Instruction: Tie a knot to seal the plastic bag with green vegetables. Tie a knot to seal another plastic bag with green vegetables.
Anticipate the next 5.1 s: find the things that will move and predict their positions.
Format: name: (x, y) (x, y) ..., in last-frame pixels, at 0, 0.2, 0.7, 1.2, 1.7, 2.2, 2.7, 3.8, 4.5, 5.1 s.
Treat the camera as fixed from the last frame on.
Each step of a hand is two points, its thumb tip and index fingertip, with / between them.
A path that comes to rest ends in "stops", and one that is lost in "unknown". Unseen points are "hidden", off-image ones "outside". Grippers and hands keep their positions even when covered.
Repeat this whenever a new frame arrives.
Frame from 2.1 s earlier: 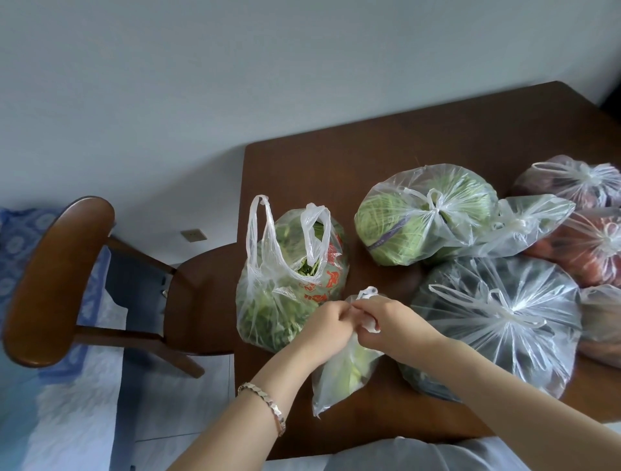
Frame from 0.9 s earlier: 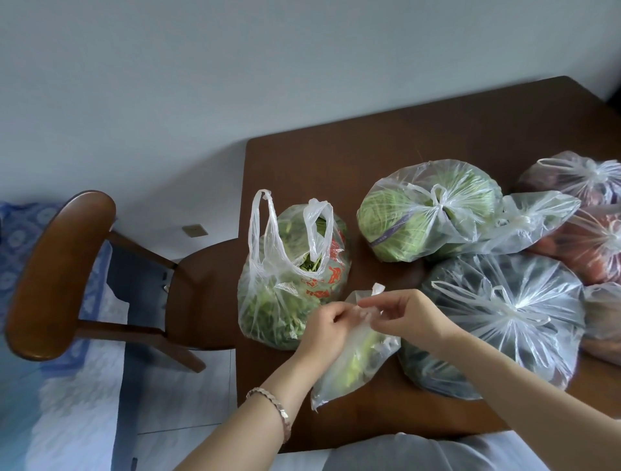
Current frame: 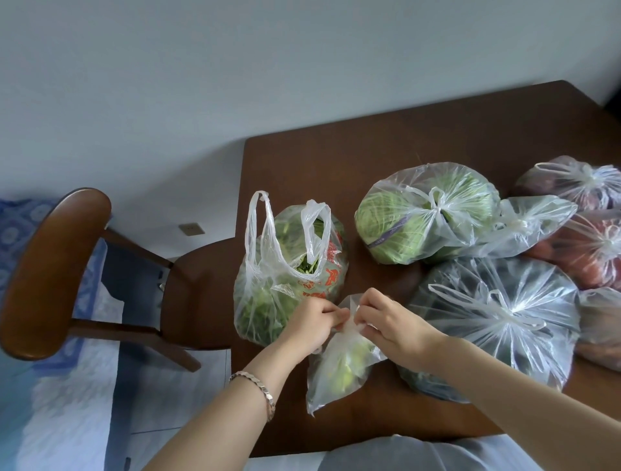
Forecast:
red-printed bag of leafy greens: (287, 275) (287, 275) (287, 275) (285, 272) (301, 294) (285, 297) (286, 298) (287, 299) (291, 294) (291, 292)
left hand: (349, 306)/(350, 319) (335, 312)/(331, 330) (286, 240)/(229, 220) (241, 237)/(258, 257) (244, 222)/(266, 240) (306, 251)/(328, 264) (325, 259)/(327, 254) (307, 265)/(302, 266) (269, 255)/(278, 251) (268, 250)/(287, 256)
right hand: (354, 322)/(356, 325) (361, 329)/(362, 335) (308, 216)/(290, 190) (314, 225)/(307, 225) (342, 191)/(333, 227) (328, 258)/(331, 272) (326, 275)/(328, 284) (322, 282)/(307, 269) (297, 249)/(300, 279) (333, 234)/(337, 255)

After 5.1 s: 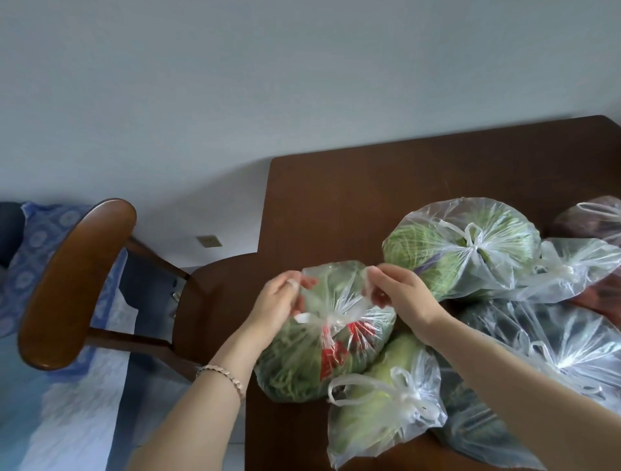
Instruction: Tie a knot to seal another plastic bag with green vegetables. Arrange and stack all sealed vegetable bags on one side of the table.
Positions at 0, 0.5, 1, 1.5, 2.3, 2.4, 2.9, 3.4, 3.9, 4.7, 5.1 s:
red-printed bag of leafy greens: (323, 333) (322, 333) (323, 333) (319, 333) (320, 333) (320, 334) (320, 334) (320, 334) (321, 334) (330, 288) (313, 226)
bag of cabbages: (461, 247) (461, 247) (461, 247) (461, 247) (461, 247) (461, 247) (461, 247) (461, 247) (461, 247) (459, 250) (437, 218)
left hand: (295, 280)/(315, 288) (312, 279)/(333, 297) (321, 264)/(341, 285) (330, 305)/(333, 300) (333, 308)/(335, 314) (335, 310)/(336, 316) (336, 311)/(333, 313) (334, 312)/(339, 319) (324, 310)/(328, 318) (329, 244)/(329, 253) (300, 177)/(302, 182)
right hand: (366, 270)/(371, 294) (335, 310)/(341, 329) (327, 324)/(331, 335) (333, 307)/(326, 317) (337, 317)/(329, 311) (337, 316)/(332, 311) (341, 327)/(336, 317) (341, 333)/(347, 326) (342, 340)/(350, 343) (474, 246)/(467, 239) (443, 183)/(443, 193)

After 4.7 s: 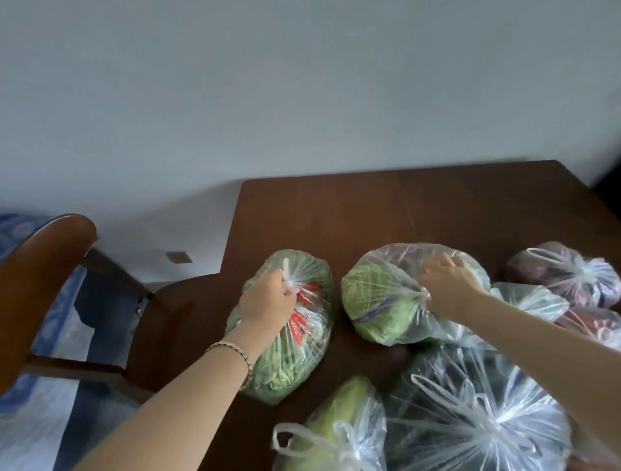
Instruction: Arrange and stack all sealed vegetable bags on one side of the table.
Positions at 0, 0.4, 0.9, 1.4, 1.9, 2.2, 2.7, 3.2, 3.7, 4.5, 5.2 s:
small bag of pale green vegetables: (337, 432) (337, 432) (337, 432) (337, 432) (337, 432) (330, 449) (302, 424) (250, 339) (252, 324) (237, 334) (182, 323)
red-printed bag of leafy greens: (285, 325) (274, 256) (267, 213) (252, 208) (257, 215) stops
bag of cabbages: (412, 293) (394, 261) (331, 199) (315, 190) stops
large bag of dark green vegetables: (479, 413) (479, 413) (479, 413) (479, 413) (479, 413) (478, 438) (468, 440) (364, 377) (308, 316) (298, 328) (289, 306)
slim bag of cucumbers: (526, 304) (526, 304) (526, 304) (526, 304) (526, 304) (526, 304) (526, 304) (526, 304) (526, 304) (526, 304) (480, 310)
left hand: (283, 282)/(281, 294) (260, 210)/(261, 216) (263, 173)/(266, 179) (288, 215)/(276, 191) (374, 407)/(341, 374) outside/(336, 397) (308, 388)/(308, 397) (242, 300)/(246, 303) (244, 265)/(241, 273) (236, 311)/(224, 317) (485, 310)/(464, 283)
right hand: (426, 291)/(421, 282) (400, 225)/(400, 234) (325, 156)/(326, 167) (321, 179)/(324, 170) (400, 373)/(405, 363) (478, 470)/(446, 394) (452, 408)/(471, 413) (354, 320)/(365, 335) (305, 275)/(311, 286) (317, 312)/(343, 288) (549, 289)/(539, 286)

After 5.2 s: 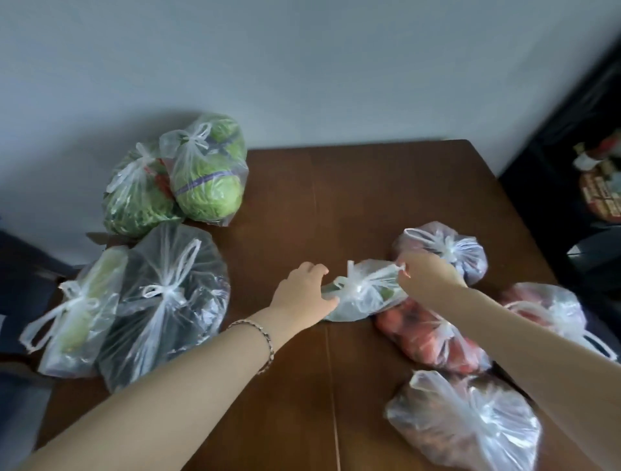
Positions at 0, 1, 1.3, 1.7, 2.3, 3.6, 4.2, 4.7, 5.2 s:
slim bag of cucumbers: (359, 289) (298, 266) (279, 204) (265, 174) (263, 163) (262, 169) stops
larger bag of tomatoes: (434, 335) (418, 316) (344, 224) (307, 175) (305, 169) stops
bag of purple onions: (443, 251) (443, 251) (443, 251) (443, 251) (443, 251) (426, 273) (283, 272) (253, 247) (246, 240)
small bag of tomatoes: (541, 309) (541, 309) hidden hidden hidden (510, 311) (371, 267) (297, 226) (294, 224)
left hand: (336, 291)/(327, 264) (300, 225)/(288, 225) (279, 167)/(269, 171) (263, 140)/(255, 144) (275, 214)/(275, 184) (440, 268)/(434, 266) (285, 245)/(281, 250) (244, 219)/(239, 221) (263, 270)/(268, 230)
right hand: (400, 270)/(398, 266) (405, 267)/(412, 279) (353, 203)/(359, 204) (312, 155)/(314, 155) (298, 182)/(322, 172) (531, 316)/(527, 292) (379, 244)/(386, 247) (296, 200)/(302, 198) (291, 240)/(308, 244)

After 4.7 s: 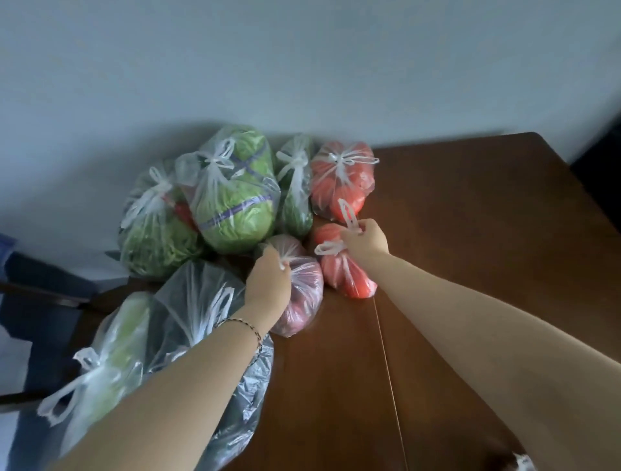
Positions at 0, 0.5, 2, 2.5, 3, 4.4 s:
bag of orange-brown root vegetables: hidden hidden outside (378, 436) outside (374, 389)
bag of beige potatoes: hidden hidden outside outside outside (317, 464)
left hand: (284, 258)/(276, 259) (309, 316)/(312, 268) outside (362, 380)/(352, 369) (269, 359)/(271, 348) (355, 394)/(319, 363)
right hand: (344, 231)/(350, 226) (339, 278)/(357, 278) outside (506, 386)/(492, 379) (351, 384)/(348, 398) (387, 368)/(380, 348)

